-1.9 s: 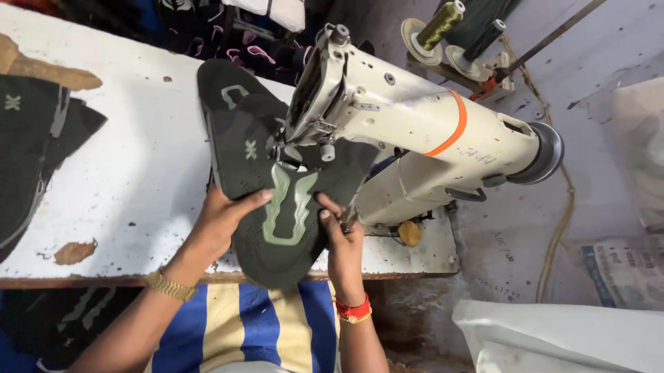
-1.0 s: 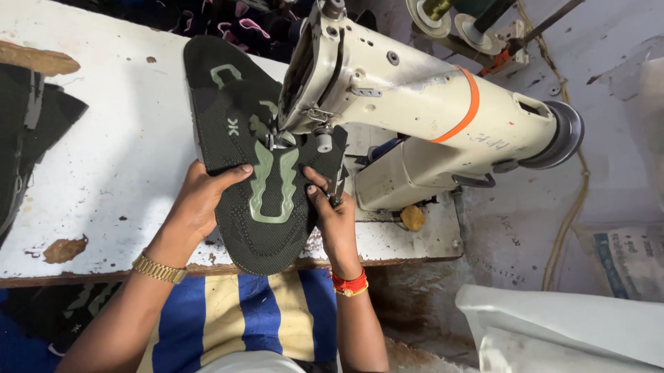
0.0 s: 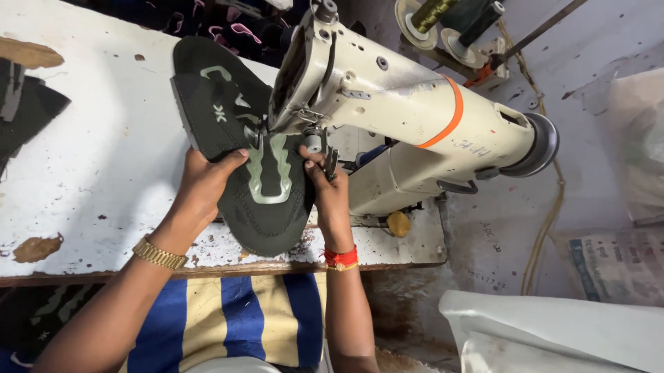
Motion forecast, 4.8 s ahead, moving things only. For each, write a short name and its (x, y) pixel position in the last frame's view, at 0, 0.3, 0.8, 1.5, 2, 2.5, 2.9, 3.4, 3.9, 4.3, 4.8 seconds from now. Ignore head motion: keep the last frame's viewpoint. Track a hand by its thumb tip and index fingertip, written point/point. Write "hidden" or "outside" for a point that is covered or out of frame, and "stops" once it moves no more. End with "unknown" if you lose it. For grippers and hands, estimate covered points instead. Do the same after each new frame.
black shoe upper with green trim: (268, 169) (263, 169) (259, 167) (261, 191) (261, 191) (261, 191) (266, 175) (270, 163) (264, 161) (264, 152) (265, 148)
black shoe upper with green trim: (244, 102) (244, 102) (233, 92) (258, 68) (250, 83) (213, 82) stops
small thread snips: (330, 166) (338, 172) (345, 206) hidden hidden (352, 184) (320, 188) (327, 161) (312, 188) (322, 157) (315, 170)
left hand: (243, 153)/(242, 138) (223, 140)/(224, 123) (191, 107)/(206, 113) (226, 88)/(244, 77) (231, 94)/(248, 84) (145, 105)/(95, 95) (247, 176)/(236, 149) (255, 170)/(232, 137) (247, 154)/(241, 116) (250, 154)/(226, 121) (246, 139)/(241, 101)
right hand: (309, 163)/(301, 151) (322, 172)/(328, 152) (333, 212)/(343, 190) (301, 167)/(301, 152) (283, 164)/(285, 162) (336, 174)/(347, 157) (295, 187)/(293, 169) (302, 162)/(296, 154) (288, 175)/(288, 160) (300, 154)/(293, 145) (295, 163)/(291, 150)

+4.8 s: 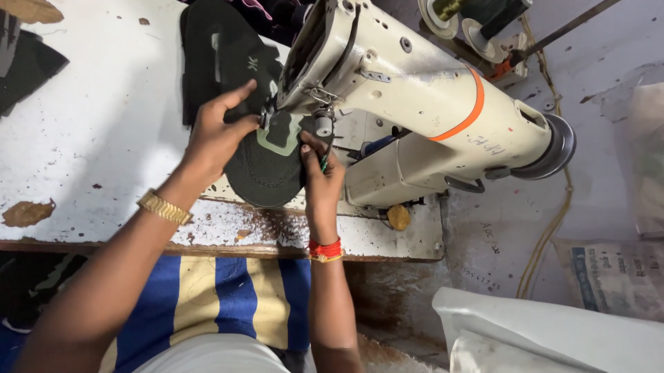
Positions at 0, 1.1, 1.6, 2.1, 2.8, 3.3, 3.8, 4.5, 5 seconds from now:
black shoe upper with green trim: (279, 131) (290, 132) (294, 135) (280, 143) (275, 149) (271, 159) (269, 157) (269, 153) (260, 151)
small thread snips: (326, 157) (316, 175) (308, 189) (301, 169) (285, 169) (291, 175) (281, 181) (287, 169) (274, 170)
left hand: (259, 121)/(256, 82) (272, 103)/(283, 81) (230, 158)/(247, 146) (260, 152)/(256, 146) (254, 125)/(253, 113) (258, 110)/(257, 108) (254, 142)/(244, 96) (255, 135)/(241, 91) (259, 124)/(262, 75)
right hand: (306, 150)/(303, 136) (299, 165)/(298, 147) (289, 180)/(296, 152) (305, 171)/(283, 137) (295, 178)/(279, 133) (294, 176)/(275, 141) (291, 187)/(275, 143) (295, 177)/(279, 135) (286, 179)/(278, 135)

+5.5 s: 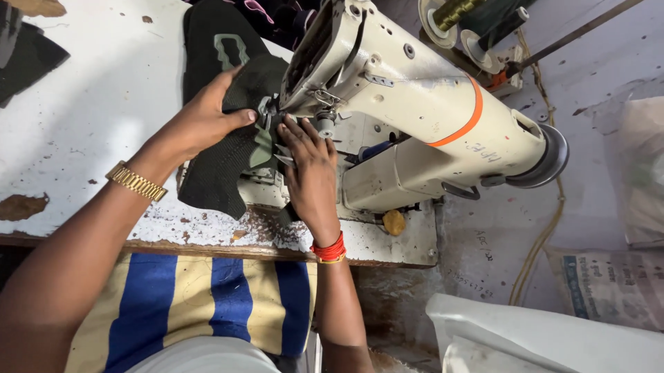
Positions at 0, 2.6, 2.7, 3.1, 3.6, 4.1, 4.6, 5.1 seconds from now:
black shoe upper with green trim: (265, 145) (290, 88) stops
black shoe upper with green trim: hidden hidden hidden (241, 248) (276, 175) (276, 165) (271, 157) (277, 151)
small thread snips: (284, 155) hidden hidden hidden (341, 196) (341, 181) (333, 178) (342, 159)
right hand: (291, 164)/(281, 125) (250, 272)/(237, 239) (239, 282)/(228, 245) (287, 279)/(280, 265) (314, 191)/(310, 172) (316, 175)/(310, 157) (310, 173)/(307, 155) (318, 154)/(312, 139)

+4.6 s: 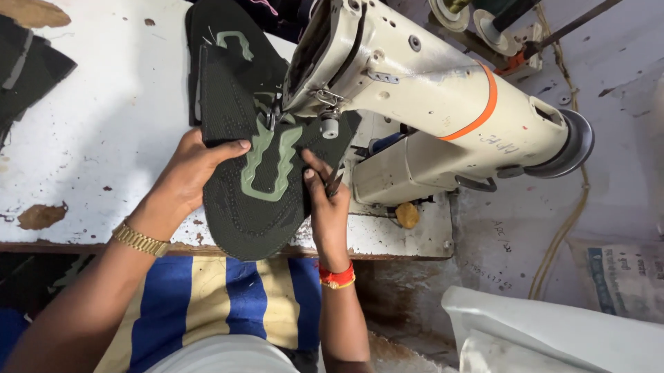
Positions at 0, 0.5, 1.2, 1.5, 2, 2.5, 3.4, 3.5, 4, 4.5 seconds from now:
black shoe upper with green trim: (266, 102) (266, 102) (266, 102) (266, 102) (240, 54) (214, 44) (225, 55) (222, 48) (209, 57) (200, 72)
black shoe upper with green trim: (270, 161) (276, 154) (280, 146) (280, 160) stops
small thread snips: (335, 180) (343, 160) (351, 150) (364, 194) hidden hidden hidden hidden hidden (346, 169)
left hand: (247, 150)/(251, 140) (251, 144)/(247, 126) (257, 136)/(245, 126) (177, 108)/(181, 103) (206, 52)/(222, 50) (208, 42)/(229, 35) (205, 40)/(225, 46) (210, 43)/(223, 33) (201, 74)/(176, 43) (239, 168)/(202, 125)
right hand: (310, 176)/(306, 156) (318, 155)/(311, 140) (340, 152)/(347, 133) (355, 201)/(365, 182) (336, 152)/(336, 131) (332, 103)/(300, 93) (342, 113)/(317, 106) (325, 118)/(307, 109) (311, 135)/(315, 125) (307, 170)/(303, 152)

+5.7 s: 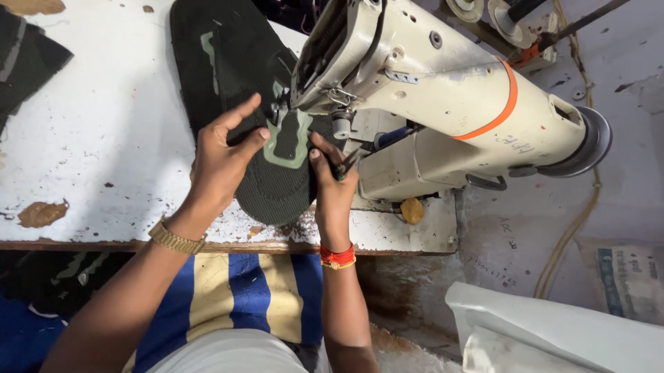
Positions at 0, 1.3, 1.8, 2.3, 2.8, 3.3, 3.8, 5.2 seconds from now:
small thread snips: (348, 164) (353, 160) (348, 157) (342, 143) (347, 144) (338, 162) (348, 141) (344, 213)
left hand: (270, 133)/(259, 97) (272, 122)/(274, 89) (269, 128)/(265, 93) (262, 127)/(251, 92) (267, 123)/(255, 89) (270, 114)/(272, 79) (267, 120)/(255, 85) (178, 108)/(193, 97)
right hand: (314, 154)/(316, 138) (321, 148)/(320, 131) (318, 148)/(315, 133) (315, 138)/(310, 123) (319, 139)/(315, 124) (314, 148)/(314, 129) (322, 130)/(316, 123) (324, 196)/(317, 170)

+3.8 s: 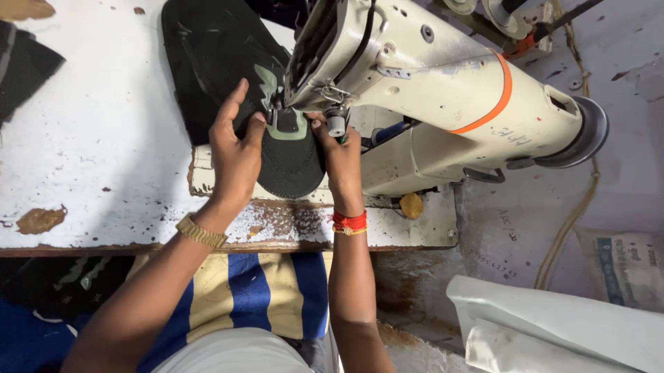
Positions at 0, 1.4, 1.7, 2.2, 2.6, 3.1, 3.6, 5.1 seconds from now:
black shoe upper with green trim: (286, 120) (285, 128) (275, 133) (273, 135) (275, 141) (275, 153) (279, 153) (277, 140)
small thread snips: (343, 135) (341, 206) (292, 175) (295, 174) (286, 169) (304, 166) (348, 179) (338, 180)
left hand: (261, 115)/(248, 80) (171, 104)/(186, 93) (255, 148)/(252, 137) (250, 122)/(243, 107) (256, 107)/(256, 96) (263, 102)/(263, 95) (251, 129)/(245, 70) (253, 125)/(271, 86)
right hand: (317, 125)/(311, 118) (320, 190)/(313, 164) (296, 168)/(276, 135) (292, 166)/(276, 132) (296, 175)/(278, 129) (307, 163)/(294, 133) (325, 171)/(325, 147) (324, 175)/(319, 150)

